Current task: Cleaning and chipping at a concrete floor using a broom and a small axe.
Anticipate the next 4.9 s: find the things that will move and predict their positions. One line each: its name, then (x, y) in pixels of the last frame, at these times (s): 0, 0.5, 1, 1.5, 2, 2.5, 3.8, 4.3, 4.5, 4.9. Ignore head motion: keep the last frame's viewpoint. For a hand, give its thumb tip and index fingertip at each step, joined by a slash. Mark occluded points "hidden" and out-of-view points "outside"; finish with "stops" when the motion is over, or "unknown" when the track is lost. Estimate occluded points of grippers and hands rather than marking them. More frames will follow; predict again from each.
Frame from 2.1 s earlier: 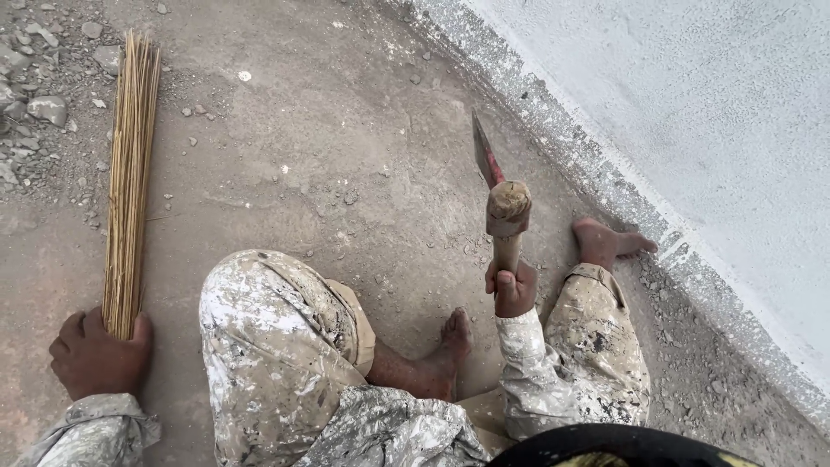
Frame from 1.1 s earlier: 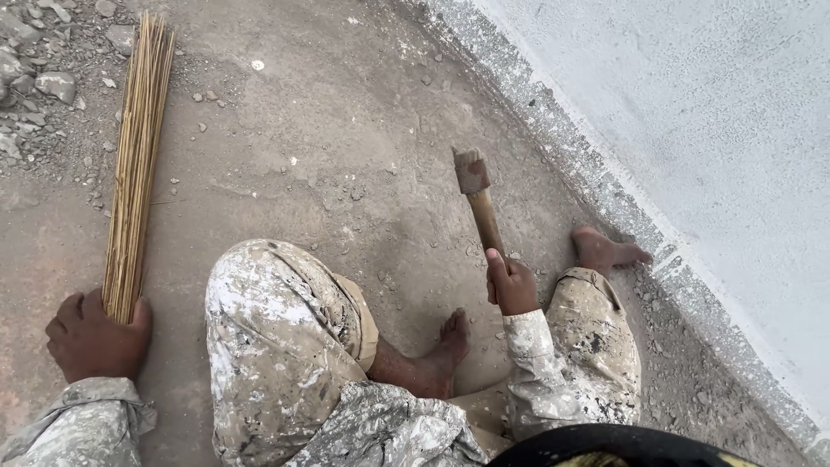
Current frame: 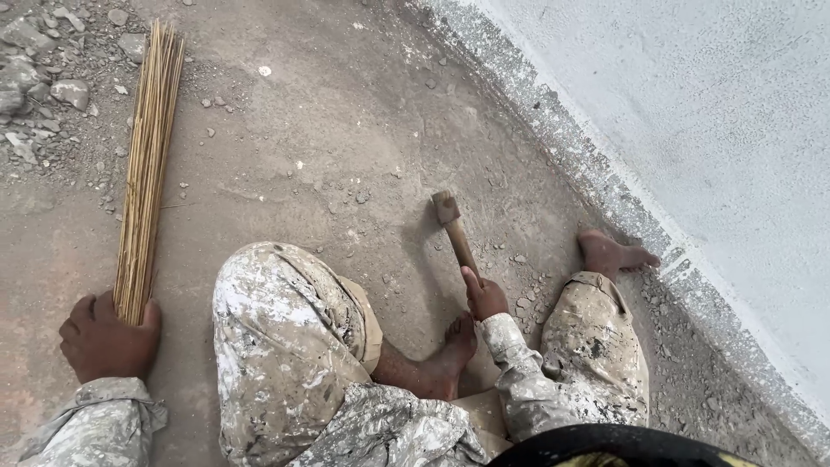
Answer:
small axe with red head and wooden handle: (455, 233) (544, 221) (522, 174) (478, 219) (459, 211) (641, 179) (659, 151) (467, 199) (590, 138) (425, 230)
right hand: (469, 269)/(473, 293) (518, 267)/(496, 270) (514, 236)/(497, 258) (479, 256)/(473, 287) (460, 250)/(457, 274) (567, 243)/(533, 225) (572, 217)/(535, 226) (467, 244)/(464, 273) (539, 217)/(516, 232) (436, 265)/(442, 288)

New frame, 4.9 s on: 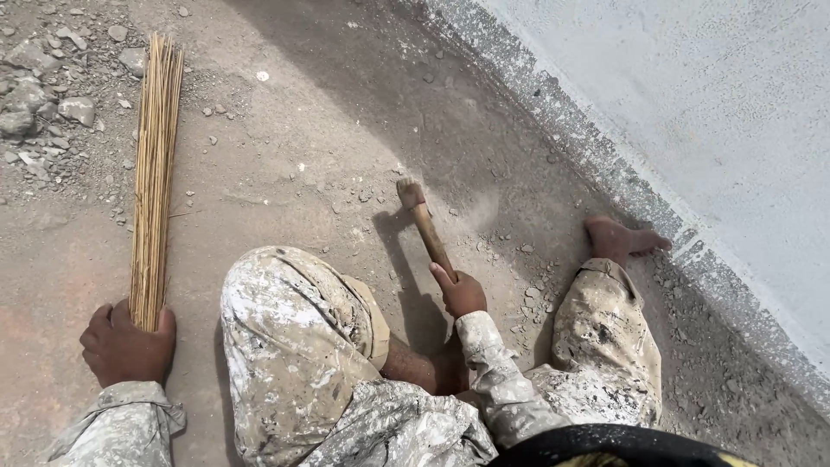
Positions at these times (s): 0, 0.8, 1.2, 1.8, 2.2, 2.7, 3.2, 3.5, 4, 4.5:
small axe with red head and wooden handle: (424, 226) (462, 192) (508, 176) (623, 134) (441, 185) (445, 175) (634, 104) (419, 212) (662, 162) (541, 98)
right hand: (436, 260)/(444, 283) (468, 240)/(461, 274) (479, 231)/(466, 237) (547, 208)/(510, 200) (447, 228)/(446, 263) (437, 221)/(436, 248) (548, 183)/(508, 186) (425, 245)/(429, 275) (548, 214)/(508, 184) (524, 186)/(494, 208)

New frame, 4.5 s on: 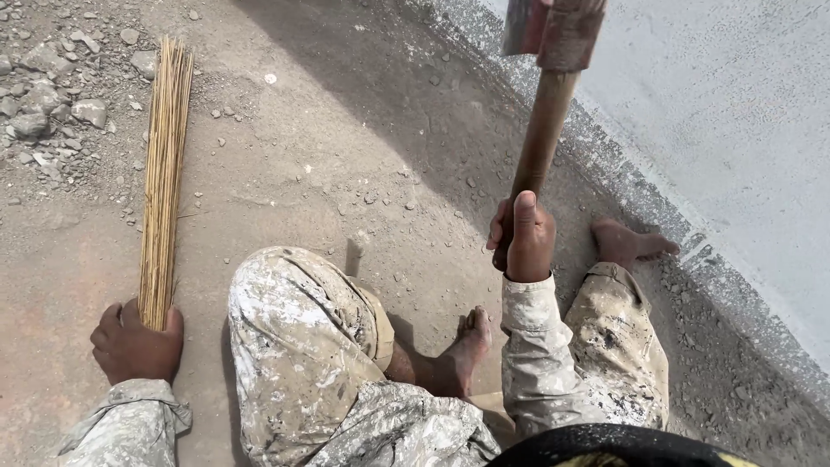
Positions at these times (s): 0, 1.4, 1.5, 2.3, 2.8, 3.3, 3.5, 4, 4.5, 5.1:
small axe with red head and wooden handle: (549, 110) (486, 140) (572, 82) (655, 66) (437, 155) (555, 116) (445, 164) (673, 71) outside (448, 132)
left hand: (174, 313)/(132, 307) (177, 317)/(133, 309) (174, 318)/(132, 311) (176, 315)/(136, 307) (180, 312)/(140, 303) (179, 313)/(137, 306) (183, 314)/(140, 306) (180, 316)/(138, 308) (186, 316)/(145, 309) (188, 317)/(148, 310)
right hand: (531, 196)/(500, 218) (477, 193)/(463, 224) (534, 166)/(504, 184) (591, 155)/(547, 155) (436, 199)/(434, 233) (491, 163)/(468, 168) (445, 198)/(444, 230) (564, 129)/(536, 97) (526, 91)/(499, 117) (445, 178)/(443, 213)

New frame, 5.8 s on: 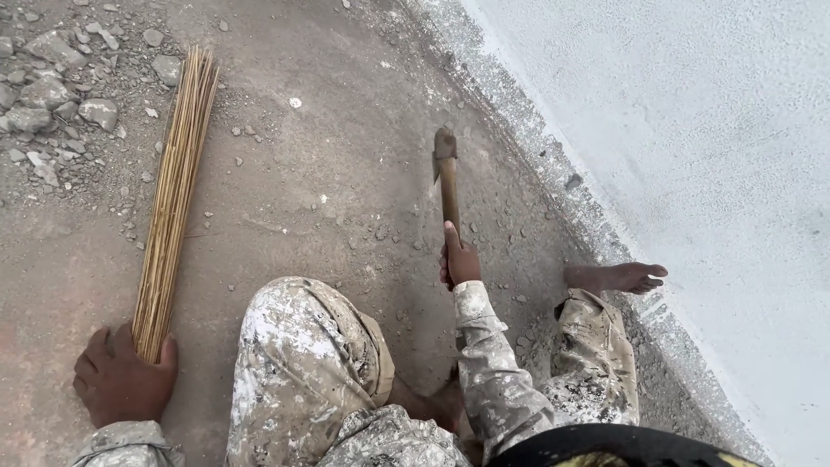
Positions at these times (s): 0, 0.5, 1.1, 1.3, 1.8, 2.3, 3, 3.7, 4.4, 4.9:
small axe with red head and wooden handle: (447, 182) (580, 117) (715, 84) (489, 139) (670, 68) (461, 132) (448, 146) (427, 142) (508, 72) (595, 42)
right hand: (447, 225)/(445, 258) (518, 181)/(491, 178) (661, 124)/(599, 107) (466, 194)/(452, 220) (633, 121)/(577, 126) (460, 176)/(451, 211) (446, 185)/(442, 218) (429, 175)/(431, 206) (478, 130)/(454, 148) (573, 85)/(529, 94)

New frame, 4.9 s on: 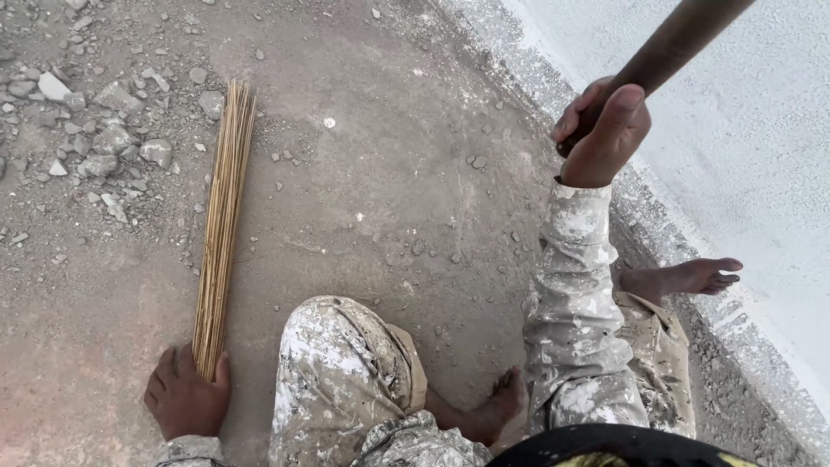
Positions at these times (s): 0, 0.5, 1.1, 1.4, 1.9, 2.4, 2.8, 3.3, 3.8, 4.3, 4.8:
small axe with red head and wooden handle: (668, 45) (496, 150) (570, 92) (535, 107) (470, 189) (743, 117) (510, 172) (632, 141) (655, 81) (483, 171) (551, 168)
right hand: (638, 101)/(583, 106) (489, 189)/(485, 221) (530, 161)/(519, 176) (524, 168)/(522, 196) (478, 221)/(487, 244) (624, 162)/(592, 143) (504, 214)/(506, 245) (536, 163)/(532, 163) (605, 164)/(569, 170) (491, 218)/(499, 250) (517, 227)/(513, 236)

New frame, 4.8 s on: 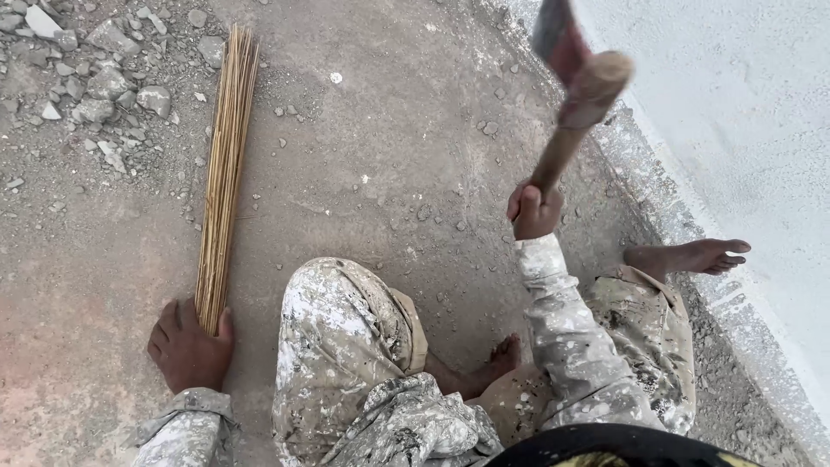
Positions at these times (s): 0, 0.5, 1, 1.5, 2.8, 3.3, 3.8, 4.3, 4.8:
small axe with red head and wooden handle: (568, 134) (742, 77) (510, 124) (502, 155) (738, 75) (556, 59) (467, 140) (779, 30) (497, 68)
right hand: (529, 194)/(523, 204) (687, 126)/(619, 123) (520, 184)/(517, 219) (502, 212)/(503, 227) (680, 123)/(620, 89) (558, 134)/(536, 167) (476, 172)/(475, 205) (720, 66)/(661, 40) (496, 135)/(488, 170)

